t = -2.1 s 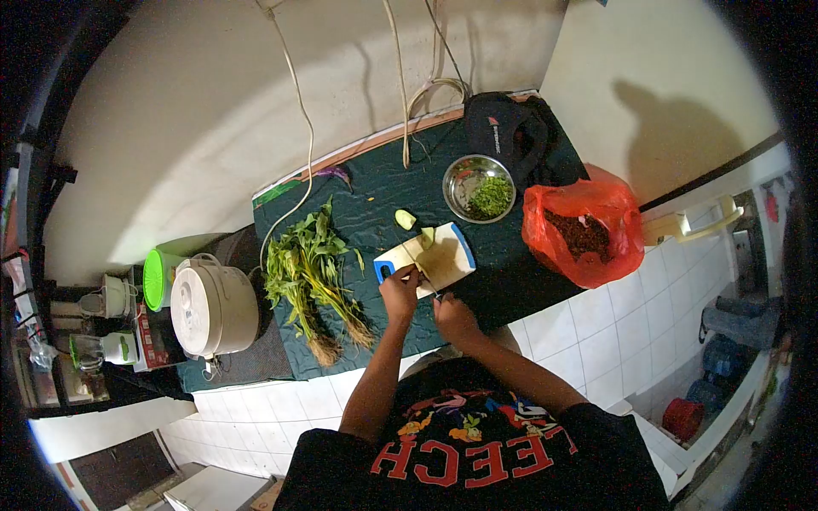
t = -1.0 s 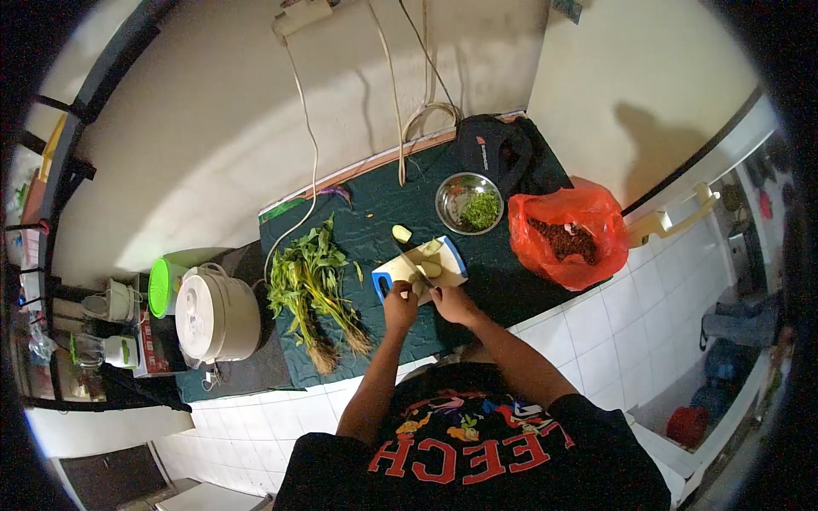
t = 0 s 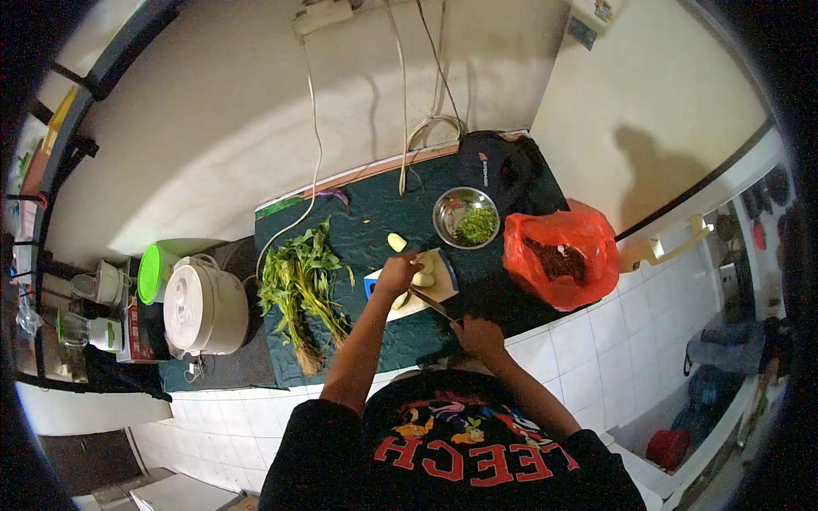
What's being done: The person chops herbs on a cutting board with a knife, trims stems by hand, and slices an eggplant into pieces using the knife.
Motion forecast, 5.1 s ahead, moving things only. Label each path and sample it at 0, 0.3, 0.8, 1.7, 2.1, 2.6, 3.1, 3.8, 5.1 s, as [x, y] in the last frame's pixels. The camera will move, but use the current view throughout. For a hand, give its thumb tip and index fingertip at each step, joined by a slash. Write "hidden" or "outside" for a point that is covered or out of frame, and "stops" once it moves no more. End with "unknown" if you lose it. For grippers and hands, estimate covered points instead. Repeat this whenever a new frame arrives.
kitchen knife with black handle: [438, 308] [448, 322] [425, 315] [417, 311] [416, 310] [409, 300] [412, 303] [411, 301] [423, 311]
large peeled eggplant chunk: [400, 300] [394, 296] [398, 294] [399, 284] [399, 284] [399, 284] [400, 283] [397, 286] [401, 303]
left hand: [419, 267]/[420, 259] [389, 303]/[382, 287] [404, 308]/[392, 289] [401, 285]/[397, 281] [399, 285]/[394, 282] [399, 286]/[394, 283] [399, 284]/[396, 280] [397, 284]/[392, 279] [399, 307]/[396, 297]
right hand: [453, 324]/[469, 327] [454, 335]/[466, 342] [434, 336]/[444, 344] [422, 326]/[433, 334] [420, 326]/[430, 334] [413, 316]/[422, 323] [416, 321]/[426, 329] [412, 320]/[423, 323] [429, 321]/[440, 328]

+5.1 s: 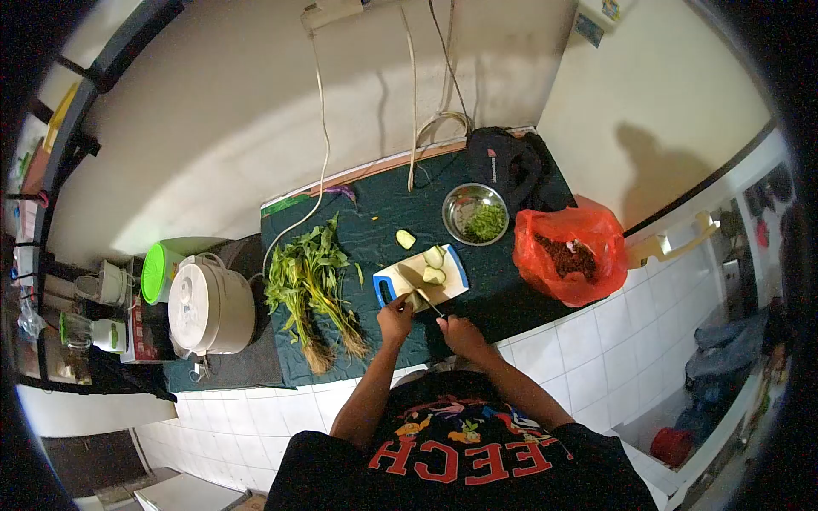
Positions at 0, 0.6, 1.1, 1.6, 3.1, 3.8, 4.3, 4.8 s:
kitchen knife with black handle: [433, 308] [431, 286] [439, 284] [467, 295] [432, 296] [428, 296] [421, 289] [421, 291]
left hand: [410, 304]/[406, 294] [415, 298]/[410, 284] [421, 275]/[440, 268] [433, 275]/[433, 266] [423, 284]/[417, 281] [418, 283]/[416, 282] [416, 283]/[412, 287] [415, 284]/[409, 286]
right hand: [440, 318]/[451, 325] [443, 293]/[444, 314] [461, 295]/[463, 318] [487, 305]/[486, 327] [442, 320]/[449, 331] [435, 319]/[446, 329] [428, 311]/[438, 320] [428, 309]/[438, 318]

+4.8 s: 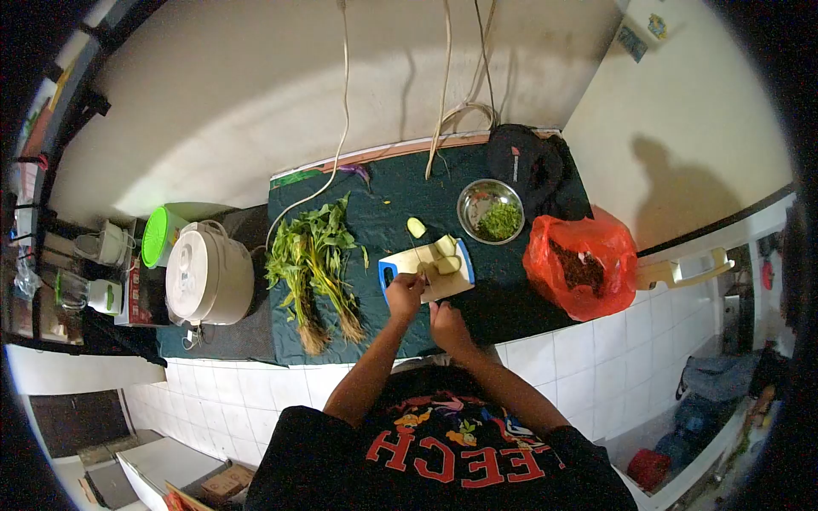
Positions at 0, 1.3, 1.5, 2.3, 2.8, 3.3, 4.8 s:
kitchen knife with black handle: [427, 284] [425, 283] [424, 272] [435, 279] [454, 293] [467, 296] [439, 302]
large peeled eggplant chunk: [421, 277] [416, 277] [413, 278] [413, 283] [405, 285] hidden [417, 275]
left hand: [421, 276]/[415, 277] [418, 276]/[411, 274] [416, 278]/[411, 275] [411, 283]/[404, 269] [437, 281]/[457, 272] [422, 267]/[416, 257] [421, 283]/[416, 268]
right hand: [432, 304]/[441, 314] [433, 310]/[441, 319] [430, 297]/[438, 303] [446, 300]/[454, 319] [475, 304]/[476, 330] [485, 308]/[481, 333] [446, 324]/[458, 335]

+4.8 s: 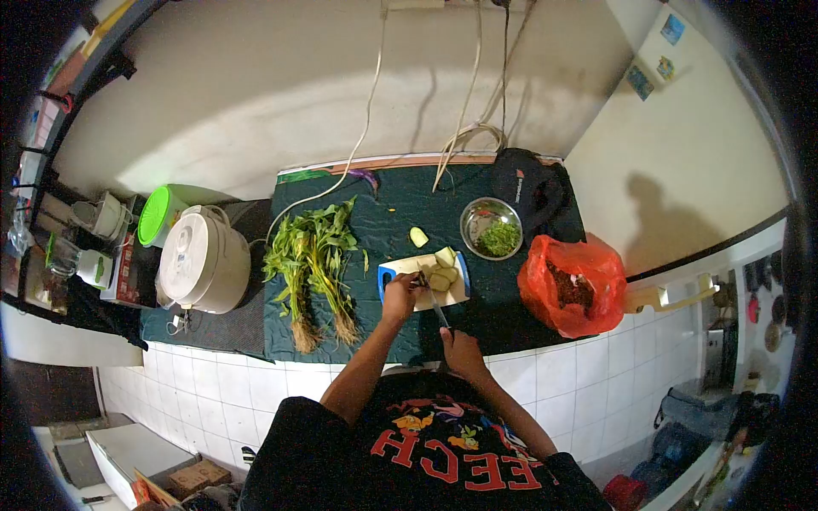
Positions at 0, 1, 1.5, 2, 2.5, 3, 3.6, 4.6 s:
kitchen knife with black handle: [437, 309] [434, 307] [434, 305] [428, 292] [424, 288] [430, 297] [428, 291] [426, 281]
left hand: [420, 290]/[416, 274] [419, 280]/[416, 276] [420, 284]/[414, 280] [421, 281]/[416, 277] [420, 282]/[416, 278] [421, 279]/[417, 276] [421, 281]/[417, 276] [402, 292]/[400, 289]
right hand: [443, 330]/[452, 343] [436, 334]/[447, 345] [435, 329]/[445, 339] [432, 316]/[439, 329] [429, 311]/[436, 324] [432, 320]/[440, 333] [428, 311]/[436, 321] [430, 305]/[439, 313]

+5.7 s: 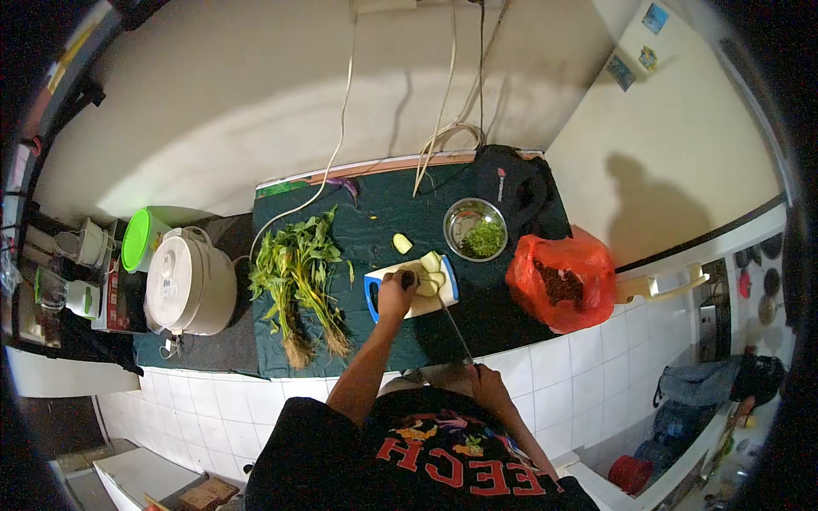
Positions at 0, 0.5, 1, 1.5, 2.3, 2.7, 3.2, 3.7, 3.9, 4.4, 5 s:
kitchen knife with black handle: [460, 337] [438, 280] [413, 244] [434, 247] [499, 313] [494, 319] [469, 325] [449, 308] stops
blocky peeled eggplant piece: [431, 262] [431, 262] [431, 262] [431, 262] [431, 262] [426, 224] stops
bunch of pale eggplant slices: [429, 284] [429, 284] [410, 296] [426, 287] [427, 281] [415, 240] stops
left hand: [412, 286]/[404, 272] [407, 284]/[407, 270] [405, 297]/[413, 286] [406, 303]/[408, 294] [446, 305]/[444, 302] [430, 256]/[428, 251] [415, 286]/[412, 287] [421, 299]/[413, 288] [430, 300]/[421, 284] [430, 302]/[427, 286] [425, 295]/[424, 289]
right hand: [470, 366]/[474, 374] [437, 306]/[448, 304] [430, 291]/[434, 274] [441, 290]/[451, 278] [499, 344]/[507, 344] [501, 350]/[508, 348] [476, 346]/[486, 339] [453, 340]/[464, 339] stops

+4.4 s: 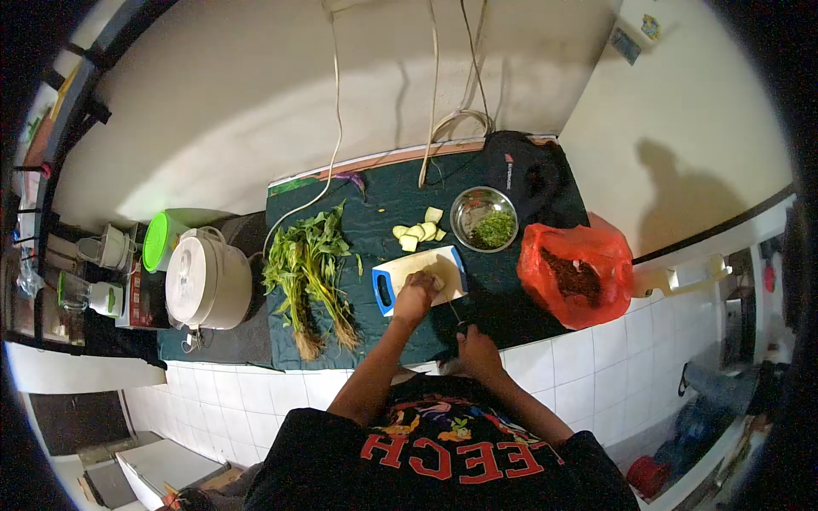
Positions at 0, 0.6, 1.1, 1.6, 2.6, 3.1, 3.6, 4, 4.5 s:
kitchen knife with black handle: [452, 308] [455, 304] [452, 309] [454, 308] [445, 293] [443, 286] [452, 305] [449, 299] [441, 287]
right hand: [460, 337]/[470, 336] [462, 335]/[473, 336] [459, 336]/[471, 336] [462, 335]/[474, 337] [451, 317]/[461, 321] [448, 311]/[457, 314] [457, 332]/[468, 334] [455, 327]/[466, 327] [452, 314]/[460, 315]

